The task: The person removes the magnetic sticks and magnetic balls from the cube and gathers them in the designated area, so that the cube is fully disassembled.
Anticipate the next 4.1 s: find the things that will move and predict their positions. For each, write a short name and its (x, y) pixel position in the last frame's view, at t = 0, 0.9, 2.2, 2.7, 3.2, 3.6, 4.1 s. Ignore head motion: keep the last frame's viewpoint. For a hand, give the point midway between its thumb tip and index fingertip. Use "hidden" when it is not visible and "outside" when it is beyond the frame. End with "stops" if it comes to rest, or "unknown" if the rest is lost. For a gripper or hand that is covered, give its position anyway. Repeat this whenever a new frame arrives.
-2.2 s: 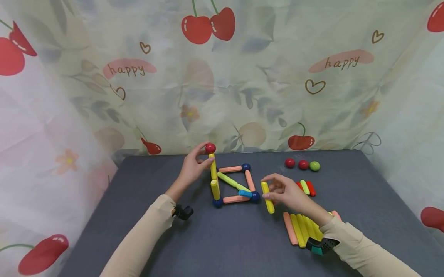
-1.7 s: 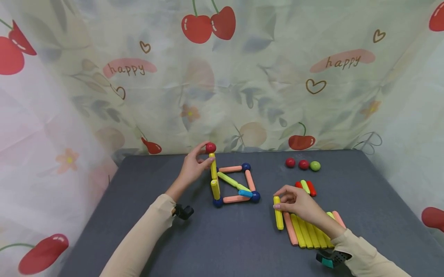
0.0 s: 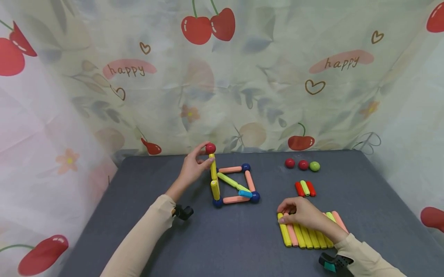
short blue magnetic stick: (245, 194) (245, 194) (250, 182) (276, 175) (314, 178) (318, 185) (316, 187)
right hand: (276, 213) (243, 192) (248, 183) (271, 173) (307, 172) (310, 179) (311, 180)

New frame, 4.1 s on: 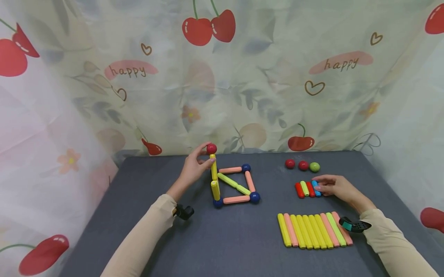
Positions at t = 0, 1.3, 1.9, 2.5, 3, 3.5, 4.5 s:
long yellow magnetic stick: (216, 191) (216, 191) (215, 190) (216, 189) (217, 189) (220, 188) (262, 193)
right hand: (311, 181) (224, 179) (215, 185) (214, 186) (215, 186) (217, 183) (256, 181)

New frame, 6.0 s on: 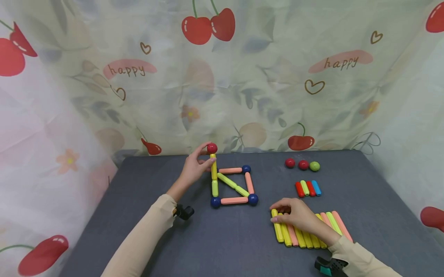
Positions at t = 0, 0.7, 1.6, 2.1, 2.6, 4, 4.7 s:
red magnetic ball: (212, 148) (212, 148) (212, 148) (211, 152) (210, 152) (207, 163) (205, 158)
long yellow magnetic stick: (214, 167) (214, 167) (214, 167) (214, 171) (213, 173) (218, 183) (219, 183)
short lime green magnetic stick: (215, 189) (215, 189) (215, 189) (216, 193) (216, 193) (229, 201) (231, 202)
left hand: (214, 149) (214, 149) (214, 154) (215, 158) (214, 162) (218, 171) (215, 173)
right hand: (268, 211) (269, 214) (260, 195) (222, 156) (207, 152) (206, 164) (203, 159)

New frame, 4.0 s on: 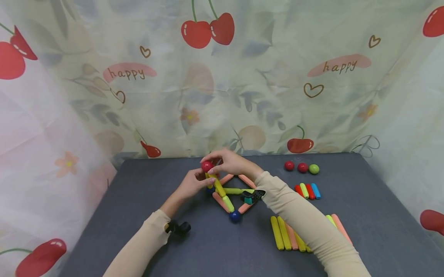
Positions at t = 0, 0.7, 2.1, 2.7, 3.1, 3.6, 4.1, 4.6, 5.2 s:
red magnetic ball: (207, 166) (204, 161) (321, 159) (324, 167) stops
long yellow magnetic stick: (218, 185) (218, 186) (220, 194) (225, 193) (224, 187) (229, 190) stops
short lime green magnetic stick: (228, 204) (230, 205) (234, 211) (240, 209) (240, 199) (246, 199) stops
left hand: (217, 174) (214, 175) (215, 181) (219, 181) (217, 177) (224, 181) stops
right hand: (206, 166) (202, 161) (316, 156) (319, 164) (318, 164) (317, 165) (320, 154) (256, 171) (230, 191)

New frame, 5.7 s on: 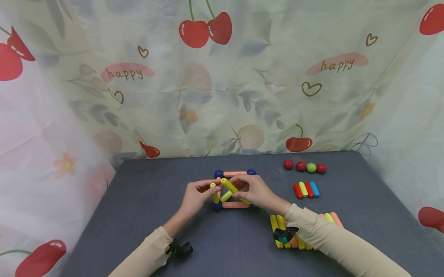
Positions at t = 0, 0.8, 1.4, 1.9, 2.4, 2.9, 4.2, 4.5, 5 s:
long yellow magnetic stick: (230, 186) (240, 173) (259, 201) (267, 218) (269, 224) (271, 229) stops
right hand: (230, 188) (238, 170) (255, 190) (260, 205) (262, 210) (263, 214) (246, 193) (239, 194) (240, 193)

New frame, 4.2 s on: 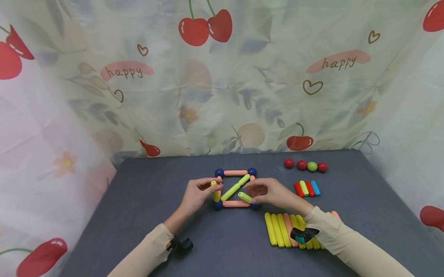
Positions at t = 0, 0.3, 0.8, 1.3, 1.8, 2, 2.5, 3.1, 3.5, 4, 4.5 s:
short lime green magnetic stick: (245, 197) (244, 196) (245, 193) (248, 189) (279, 182) (293, 179) (296, 183) (293, 186) stops
left hand: (221, 181) (221, 181) (221, 182) (221, 182) (221, 182) (221, 181) (221, 181) (220, 181) (221, 181) (222, 182) (216, 171)
right hand: (247, 192) (239, 193) (240, 192) (244, 187) (274, 177) (286, 175) (290, 177) (288, 180) (289, 181) (284, 176) (230, 188)

